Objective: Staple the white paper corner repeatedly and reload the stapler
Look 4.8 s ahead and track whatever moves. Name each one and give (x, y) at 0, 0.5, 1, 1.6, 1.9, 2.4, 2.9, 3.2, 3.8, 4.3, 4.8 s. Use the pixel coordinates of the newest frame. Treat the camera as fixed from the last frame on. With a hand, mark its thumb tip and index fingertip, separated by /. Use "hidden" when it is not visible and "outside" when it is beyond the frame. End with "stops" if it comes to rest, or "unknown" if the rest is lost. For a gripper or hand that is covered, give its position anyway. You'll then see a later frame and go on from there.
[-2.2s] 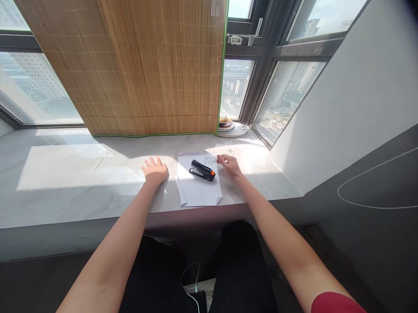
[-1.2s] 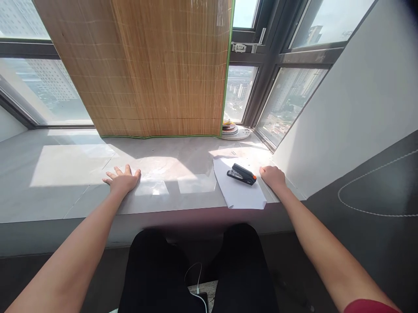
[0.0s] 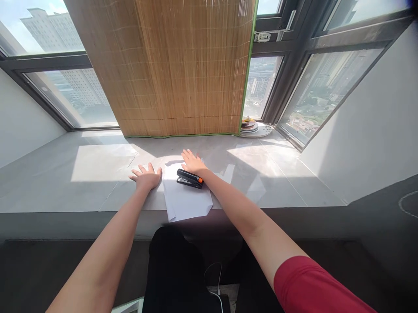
black stapler with orange button: (190, 179) (192, 181) (234, 176) (233, 174) (233, 171) (231, 174) (230, 174) (227, 176) (231, 171) (232, 171) (230, 177)
white paper sheets: (187, 193) (188, 194) (231, 189) (230, 188) (228, 186) stops
left hand: (160, 168)/(149, 164) (160, 168)/(148, 165) (160, 168)/(149, 165) (178, 170)/(179, 165) (210, 179)/(211, 172) (205, 179)/(209, 171) (202, 179)/(208, 171) (204, 172)/(208, 170) (203, 169)/(211, 165) (204, 172)/(200, 163) (222, 168)/(216, 167)
right hand: (183, 165)/(181, 157) (186, 170)/(189, 174) (225, 166)/(229, 169) (232, 182)/(231, 172) (236, 175)/(234, 168) (247, 166)/(244, 175) (240, 170)/(240, 172) (232, 179)/(232, 175) (241, 177)/(233, 178) (238, 174)/(238, 169) (231, 178)/(230, 173)

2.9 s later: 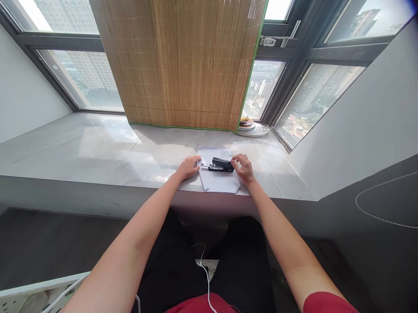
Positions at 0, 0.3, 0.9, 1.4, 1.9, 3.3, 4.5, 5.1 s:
left hand: (197, 167)/(203, 161) (199, 160)/(203, 159) (198, 158)/(206, 155) (199, 160)/(196, 153) (214, 157)/(209, 155) (182, 162)/(173, 159) (195, 154)/(199, 154) (208, 161)/(212, 157)
right hand: (231, 161)/(231, 164) (223, 169)/(223, 166) (231, 168)/(224, 168) (229, 165)/(229, 161) (221, 167)/(221, 163) (250, 152)/(248, 154) (241, 159)/(241, 162) (223, 170)/(223, 164)

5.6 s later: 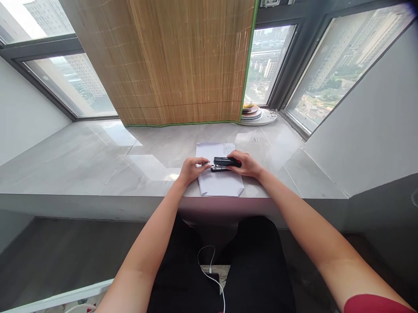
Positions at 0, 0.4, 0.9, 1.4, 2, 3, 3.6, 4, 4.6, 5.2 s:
black stapler with orange button: (225, 163) (226, 163) (226, 163) (227, 164) (226, 163) (226, 163) (226, 163) (228, 161) (222, 166) (244, 143)
right hand: (228, 167)/(227, 162) (228, 167)/(228, 162) (227, 167)/(228, 161) (228, 167)/(228, 161) (228, 167)/(228, 162) (228, 167)/(228, 161) (227, 167)/(228, 161) (230, 164)/(229, 159) (222, 170)/(222, 163) (242, 148)/(244, 139)

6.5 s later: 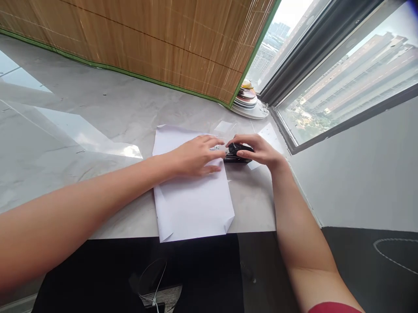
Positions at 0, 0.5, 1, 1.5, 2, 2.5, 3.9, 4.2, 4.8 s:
black stapler with orange button: (238, 153) (235, 154) (232, 154) (232, 155) (227, 154) hidden (242, 151) stops
left hand: (217, 162)/(218, 152) (220, 180)/(224, 163) (219, 182)/(222, 166) (219, 179)/(221, 163) (219, 181)/(228, 168) (217, 180)/(228, 168) (219, 179)/(224, 157) stops
right hand: (234, 155)/(228, 150) (230, 130)/(232, 147) (225, 132)/(230, 148) (224, 134)/(228, 147) (223, 138)/(225, 151) (221, 141)/(222, 151) (245, 125)/(240, 140) stops

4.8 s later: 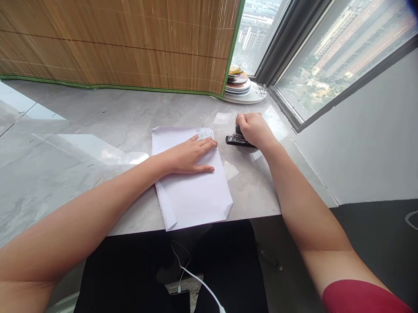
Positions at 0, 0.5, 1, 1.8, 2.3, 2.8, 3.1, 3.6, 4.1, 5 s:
black stapler with orange button: (240, 139) (240, 139) (241, 139) (241, 135) (177, 148) (242, 154) (246, 157) (195, 153) (140, 154) (141, 153)
white paper sheets: (191, 179) (191, 179) (191, 179) (191, 179) (188, 179) (249, 177) (251, 176) (199, 172) (145, 174) (151, 173)
left hand: (216, 171)/(220, 147) (217, 171)/(221, 149) (216, 171)/(220, 150) (120, 79)/(123, 107) (131, 85)/(125, 108) (134, 85)/(128, 109) (131, 83)/(126, 108) (107, 87)/(108, 109) (83, 92)/(81, 112) (84, 92)/(82, 111)
right hand: (237, 112)/(235, 128) (237, 113)/(235, 128) (237, 113)/(236, 129) (237, 143)/(244, 137) (178, 159)/(180, 156) (233, 158)/(247, 158) (256, 122)/(252, 125) (189, 128)/(196, 118) (132, 125)/(135, 110) (220, 124)/(220, 132)

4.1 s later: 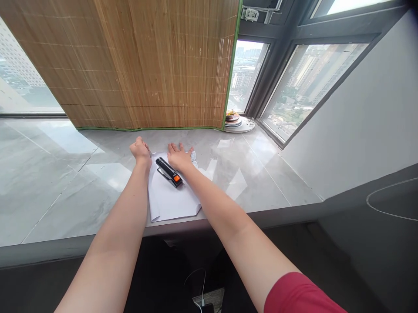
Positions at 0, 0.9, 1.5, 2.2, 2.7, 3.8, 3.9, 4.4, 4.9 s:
black stapler with orange button: (169, 172) (170, 172) (170, 168) (208, 160) (207, 164) (207, 164) (207, 164) (212, 148) (216, 148)
white paper sheets: (173, 187) (177, 186) (180, 187) (212, 177) (211, 176) stops
left hand: (142, 135)/(139, 146) (142, 135)/(139, 146) (142, 137)/(139, 145) (194, 159)/(194, 159) (194, 160)/(197, 158) (192, 157)/(196, 158) (192, 156)/(195, 157) (190, 138)/(197, 153) (191, 143)/(191, 149)
right hand: (166, 152)/(167, 143) (225, 147)/(225, 153) (172, 175)/(174, 168) (210, 164)/(207, 156) (210, 163)/(206, 157) (212, 161)/(211, 160) (207, 169)/(204, 161) (214, 152)/(206, 148) (214, 151)/(212, 146)

